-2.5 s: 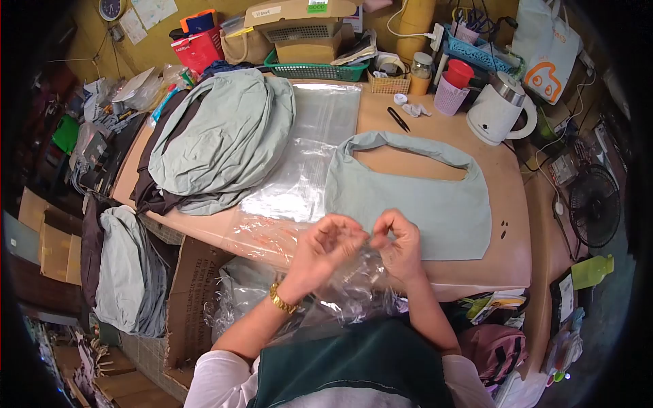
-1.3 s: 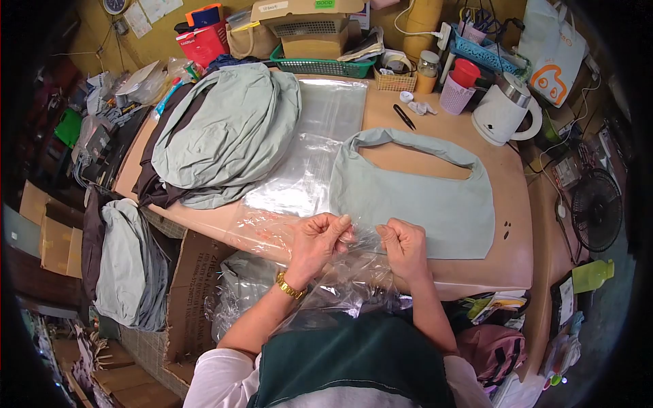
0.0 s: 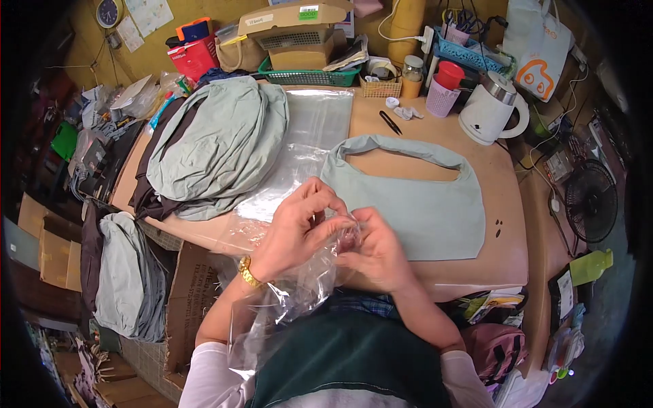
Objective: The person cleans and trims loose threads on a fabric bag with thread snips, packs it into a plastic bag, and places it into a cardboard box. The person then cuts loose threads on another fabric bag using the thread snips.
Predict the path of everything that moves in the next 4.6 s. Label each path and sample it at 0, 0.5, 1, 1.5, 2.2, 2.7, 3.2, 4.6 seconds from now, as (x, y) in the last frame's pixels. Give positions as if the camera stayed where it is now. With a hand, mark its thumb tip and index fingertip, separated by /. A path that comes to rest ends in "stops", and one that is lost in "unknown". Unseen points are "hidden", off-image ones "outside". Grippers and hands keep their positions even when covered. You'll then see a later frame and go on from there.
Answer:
clear plastic bag: (298, 286) (271, 260) (315, 258) (344, 254) (394, 252) (346, 249) (343, 255) (391, 250)
left hand: (339, 214)/(334, 213) (257, 153)/(264, 162) (246, 153)/(256, 154) (306, 190)/(314, 194) (330, 224)/(330, 234) (304, 168)/(306, 179) (281, 184)/(306, 187) (294, 270)/(308, 256)
right hand: (342, 247)/(343, 233) (359, 332)/(362, 329) (455, 280)/(447, 292) (446, 279)/(437, 285) (500, 231)/(491, 232) (418, 282)/(414, 282) (412, 302)/(406, 296) (496, 245)/(486, 256)

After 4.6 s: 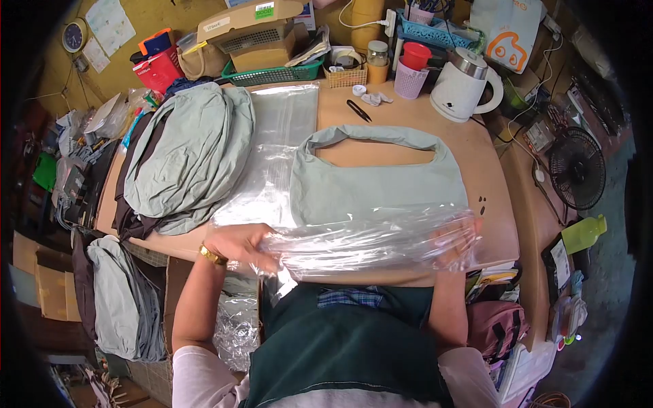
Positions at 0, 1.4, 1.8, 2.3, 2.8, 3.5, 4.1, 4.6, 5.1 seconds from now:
pale green fabric shoulder bag: (380, 189) (396, 199) (399, 197) (403, 203) (399, 225) (392, 220) (363, 248) (358, 125) (462, 199)
clear plastic bag: (367, 243) (320, 157) (316, 160) (347, 158) (348, 192) (250, 172) (320, 160) (360, 137) (439, 213)
left hand: (272, 274)/(285, 258) (316, 223)/(323, 211) (330, 213)/(329, 191) (387, 237)/(357, 199) (298, 253)/(288, 223) (193, 211)/(198, 180) (328, 197)/(350, 158) (284, 174)/(284, 157) (400, 302)/(394, 280)
right hand: (479, 225)/(470, 238) (423, 223)/(434, 199) (417, 227)/(437, 208) (443, 274)/(438, 259) (382, 217)/(377, 203) (386, 206)/(388, 197) (351, 206)/(347, 193) (387, 135)/(402, 126) (415, 184)/(415, 162)

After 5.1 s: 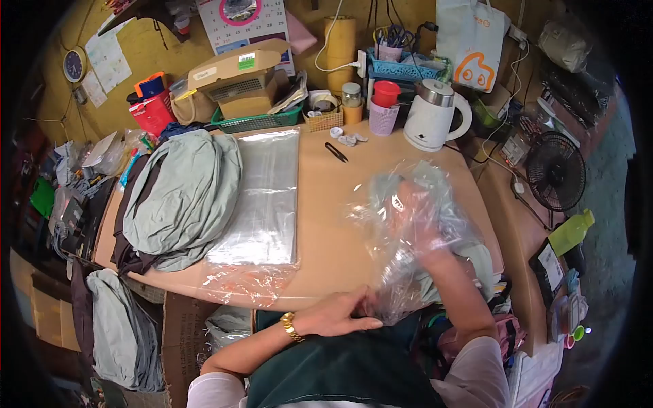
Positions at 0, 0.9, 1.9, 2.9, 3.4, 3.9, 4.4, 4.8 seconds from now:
pale green fabric shoulder bag: (428, 224) (391, 274) (394, 230) (390, 230) (370, 250) (362, 239) (350, 219) (276, 238)
clear plastic bag: (408, 240) (376, 277) (407, 245) (391, 254) (391, 259) (382, 249) (400, 226) (306, 239)
left hand: (378, 322)/(373, 304) (436, 213)/(415, 187) (380, 300)/(369, 249) (343, 313)/(344, 316) (305, 268)/(286, 244) (316, 277)/(311, 262) (297, 192)/(303, 189) (240, 285)/(239, 277)
right hand: (384, 216)/(384, 196) (326, 250)/(330, 218) (394, 201)/(411, 178) (332, 247)/(333, 211) (371, 220)/(388, 191) (346, 211)/(351, 180) (482, 187)/(449, 162) (383, 254)/(379, 241)

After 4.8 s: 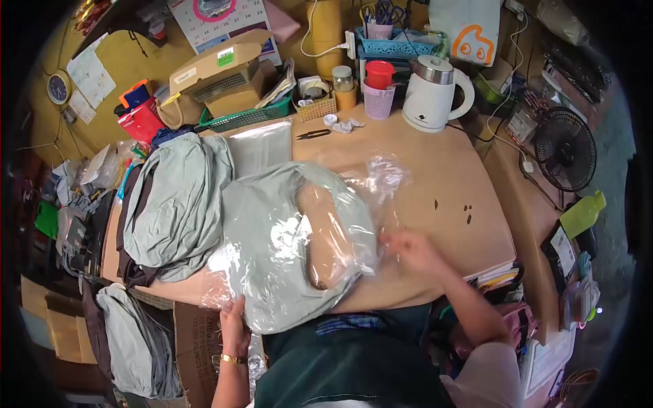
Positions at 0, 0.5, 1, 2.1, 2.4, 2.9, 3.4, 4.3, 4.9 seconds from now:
pale green fabric shoulder bag: (273, 240) (276, 235) (286, 235) (293, 231) (295, 230) (287, 239) (253, 185) (254, 262) (238, 266)
clear plastic bag: (304, 240) (324, 225) (344, 219) (340, 216) (339, 216) (326, 233) (281, 152) (310, 250) (277, 256)
left hand: (241, 293)/(240, 283) (248, 295)/(244, 291) (280, 211)/(258, 188) unknown
right hand: (388, 250)/(383, 236) (455, 221)/(451, 225) (389, 221)/(415, 186) (463, 203)/(471, 185) (363, 200)/(366, 172) (420, 183)/(437, 172) outside (416, 188)/(419, 179) (363, 192)/(366, 187)

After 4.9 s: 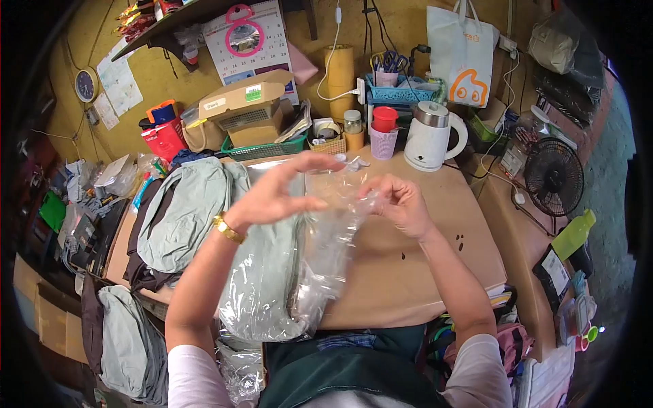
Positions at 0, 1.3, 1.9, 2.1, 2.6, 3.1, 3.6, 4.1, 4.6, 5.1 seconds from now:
pale green fabric shoulder bag: (265, 260) (258, 272) (261, 266) (259, 265) (260, 273) (270, 254) (277, 257) (277, 262) stops
clear plastic bag: (298, 255) (278, 262) (292, 238) (288, 235) (298, 236) (305, 276) (307, 268) (302, 268) stops
left hand: (329, 204)/(336, 183) (208, 209)/(195, 193) (208, 183)/(198, 174) (193, 159)/(191, 147) (207, 136)/(208, 142) (365, 230)/(360, 168) (346, 251)/(359, 248) (351, 257)/(349, 253) (351, 258)/(351, 254) (351, 251)/(354, 247)
right hand: (366, 210)/(369, 206) (390, 250)/(386, 233) (433, 200)/(437, 193) (430, 204)/(433, 196) (457, 206)/(454, 196) (353, 216)/(356, 203) (378, 202)/(380, 206) (360, 221)/(361, 216) (357, 223)/(357, 223) (360, 218)/(368, 222)

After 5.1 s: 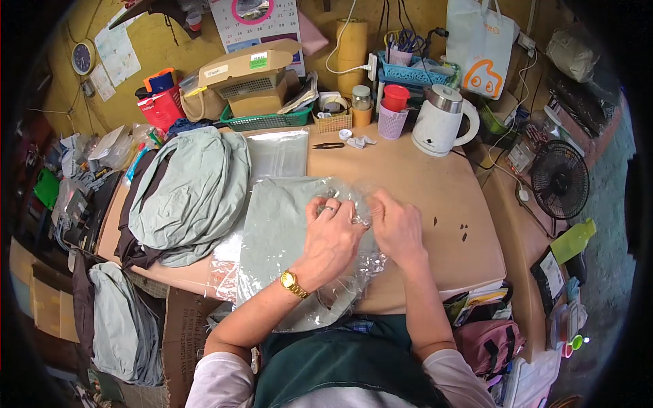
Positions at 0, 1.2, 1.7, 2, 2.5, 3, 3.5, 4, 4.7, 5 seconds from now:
pale green fabric shoulder bag: (280, 243) (278, 243) (279, 244) (278, 244) (279, 244) (279, 242) (280, 245) (278, 243) (339, 189) (384, 251)
clear plastic bag: (302, 250) (313, 251) (306, 252) (299, 250) (300, 249) (299, 248) (301, 249) (300, 247) (320, 159) (347, 250)
left hand: (358, 234)/(361, 230) (350, 235)/(341, 238) (345, 249)/(347, 227) (362, 242)/(362, 231) (358, 238)/(355, 235) (353, 245)/(355, 238) (358, 248)/(356, 231) (359, 249)/(358, 244) (245, 21)/(268, 5) (250, 236)/(254, 232)
right hand: (371, 200)/(378, 205) (381, 220)/(384, 217) (390, 211)/(393, 217) (378, 221)/(380, 227) (371, 237)/(375, 238) (362, 242)/(362, 232) (368, 246)/(363, 248) (379, 233)/(379, 238) (418, 226)/(395, 206) (457, 221)/(466, 200)

